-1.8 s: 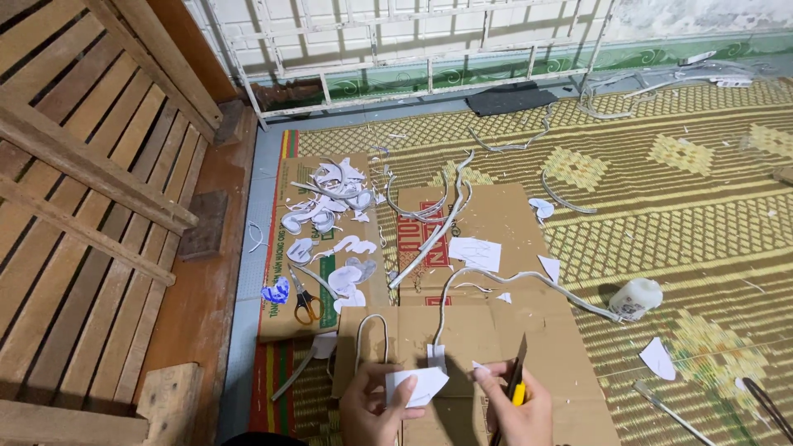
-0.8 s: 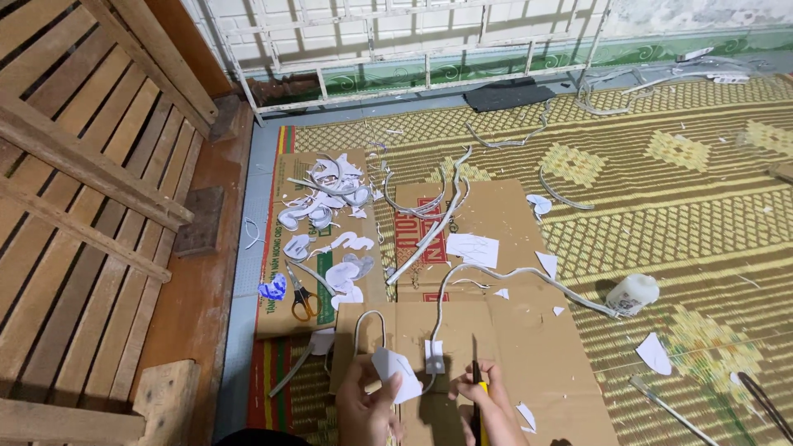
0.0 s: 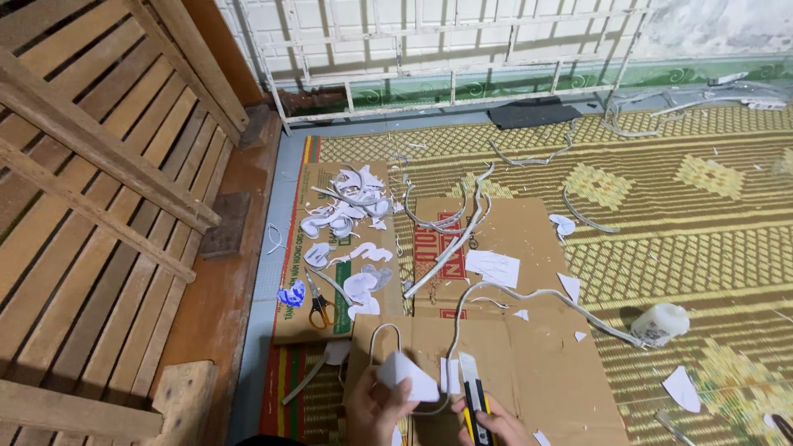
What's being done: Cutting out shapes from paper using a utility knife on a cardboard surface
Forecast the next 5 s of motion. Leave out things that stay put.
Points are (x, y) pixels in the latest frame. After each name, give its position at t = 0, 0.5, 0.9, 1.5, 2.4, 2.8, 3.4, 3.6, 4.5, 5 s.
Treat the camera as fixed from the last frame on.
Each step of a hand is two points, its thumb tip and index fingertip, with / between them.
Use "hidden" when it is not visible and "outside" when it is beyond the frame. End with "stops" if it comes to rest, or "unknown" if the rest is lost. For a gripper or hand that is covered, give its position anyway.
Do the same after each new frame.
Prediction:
yellow utility knife: (476, 403) (466, 402) (464, 403) (466, 402) (493, 426) (485, 424) (480, 427) (481, 429) (484, 428) (484, 422)
white paper piece with drawn outline: (408, 378) (411, 383) (414, 385) (403, 374) (433, 391) (434, 396) (431, 407) (435, 414) (435, 413) (431, 406)
left hand: (408, 381)/(400, 376) (415, 384)/(408, 372) (423, 392)/(397, 362) (413, 378)/(406, 371) (449, 414)/(441, 367) (448, 413)/(447, 385) (436, 401)/(430, 417) (438, 414)/(432, 430) (442, 425)/(449, 434) (433, 412)/(421, 440)
right hand: (478, 411)/(453, 404) (461, 425)/(461, 387) (461, 420)/(451, 402) (464, 416)/(458, 388) (477, 428)/(491, 439) (466, 423)/(496, 436) (464, 425)/(491, 437) (462, 428)/(492, 439) (467, 433)/(489, 436) (465, 425)/(488, 433)

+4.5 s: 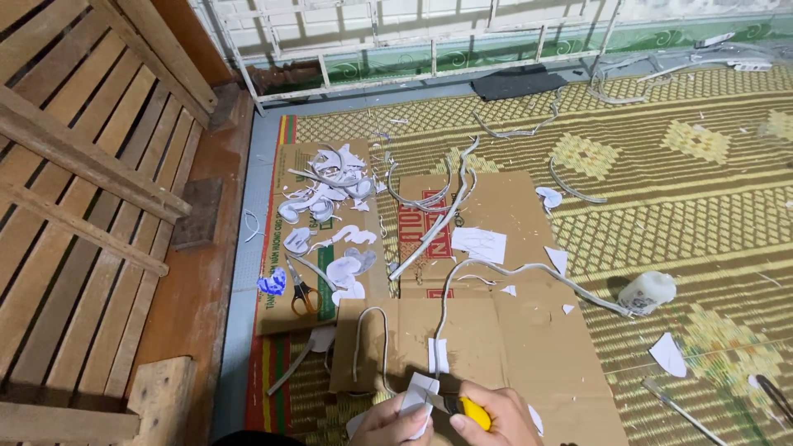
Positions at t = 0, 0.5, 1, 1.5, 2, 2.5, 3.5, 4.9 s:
yellow utility knife: (470, 410) (471, 403) (468, 404) (469, 413) (463, 420) (488, 399) (450, 399) (457, 401)
white paper piece with drawn outline: (418, 399) (415, 392) (404, 386) (413, 388) (415, 403) (319, 358) (418, 392) (406, 385)
left hand: (425, 412)/(432, 420) (417, 398)/(405, 427) (405, 384)/(398, 398) (426, 399)/(425, 402) (436, 410)/(416, 412) (320, 359)/(324, 385) (426, 400)/(424, 388) (399, 380)/(409, 378)
right hand: (452, 417)/(475, 418) (451, 407)/(475, 413) (450, 404)/(469, 411) (451, 416)/(452, 419) (444, 423)/(460, 425) (468, 396)/(497, 411) (455, 405)/(452, 422) (451, 402)/(453, 404)

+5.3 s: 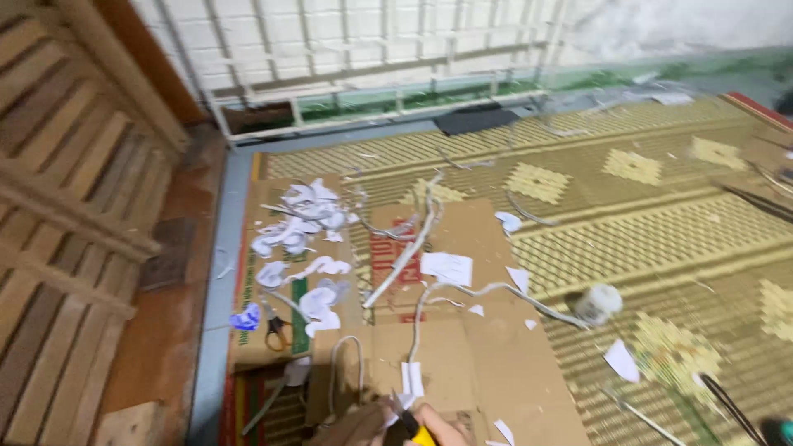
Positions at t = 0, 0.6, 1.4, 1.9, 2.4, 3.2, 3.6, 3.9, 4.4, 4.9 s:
white paper piece with drawn outline: (394, 410) (394, 408) (392, 410) (399, 409) (360, 400) (385, 397) (386, 395) stops
left hand: (392, 423)/(387, 407) (395, 433)/(390, 407) (384, 418)/(392, 408) (400, 418)/(402, 410) (372, 394)/(368, 406) (385, 403)/(384, 391) (383, 403)/(387, 393) (381, 402)/(385, 389) (384, 403)/(387, 395) (381, 406)/(389, 399)
right hand: (406, 444)/(420, 438) (409, 429)/(428, 438) (410, 422)/(430, 439) (413, 415)/(432, 437) (417, 421)/(422, 425) (412, 425)/(420, 420) stops

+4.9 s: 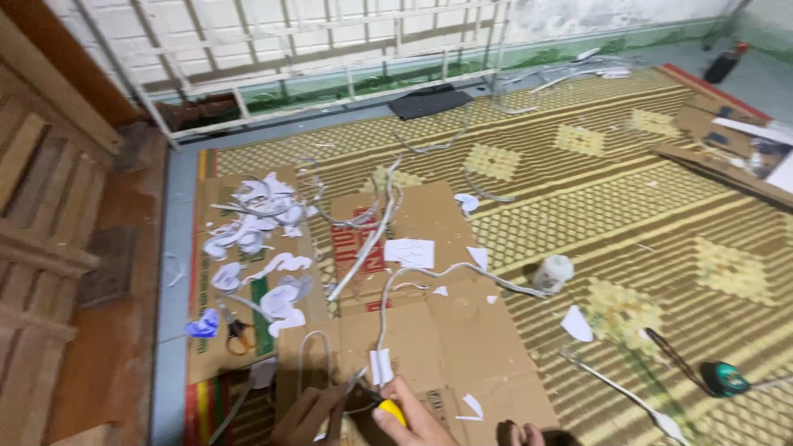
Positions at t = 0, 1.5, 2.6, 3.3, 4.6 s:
yellow utility knife: (389, 409) (384, 406) (375, 420) (378, 409) (380, 410)
white paper piece with drawn outline: (354, 382) (349, 391) (322, 388) (334, 395) (337, 402)
left hand: (345, 396)/(353, 387) (355, 394)/(352, 408) (330, 380)/(324, 391) (343, 390)/(343, 395) (347, 391)/(346, 407)
right hand: (377, 410)/(387, 403) (385, 410)/(386, 421) (375, 420)/(371, 403) (380, 411)/(375, 405) (379, 412)/(371, 413)

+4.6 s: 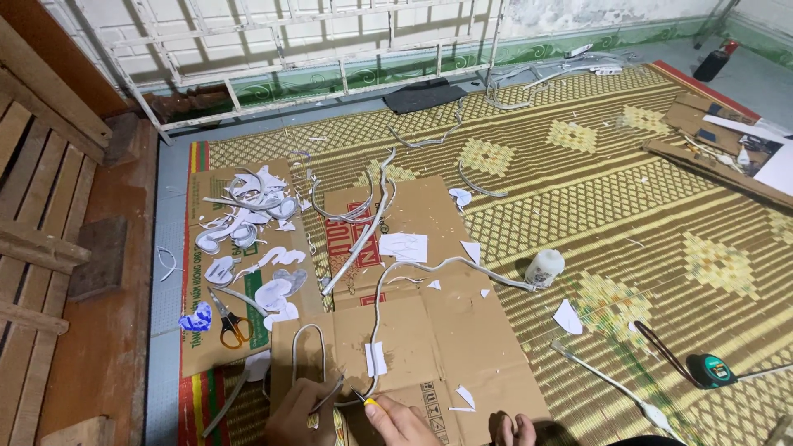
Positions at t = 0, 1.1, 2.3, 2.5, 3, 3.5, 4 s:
yellow utility knife: (370, 403) (373, 397) (396, 386) (406, 382) (398, 391) (403, 383) (409, 378)
white paper piece with drawn outline: (327, 395) (341, 400) (328, 387) (345, 398) (348, 406) (354, 402) (358, 399)
left hand: (337, 384)/(336, 400) (349, 391)/(349, 403) (327, 379)/(321, 375) (348, 384)/(343, 386) (352, 391)/(347, 391) (356, 398)/(358, 395) (354, 392)/(352, 386)
right hand: (369, 404)/(361, 406) (372, 397)/(369, 417) (381, 385)/(372, 392) (375, 393)/(377, 387) (368, 403)/(372, 402) (377, 391)/(383, 391) (378, 387)/(384, 390)

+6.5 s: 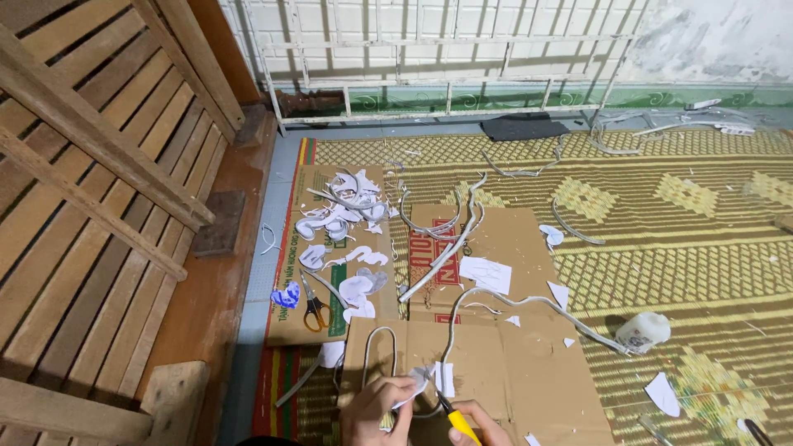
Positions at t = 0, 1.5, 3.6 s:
yellow utility knife: (460, 424) (453, 421) (689, 424)
white paper piece with drawn outline: (410, 388) (421, 416) (432, 401)
left hand: (411, 393)/(414, 394) (437, 403)/(430, 416) (427, 399)/(425, 399)
right hand: (449, 425)/(448, 419) (444, 423)/(451, 427) (652, 385)/(669, 395)

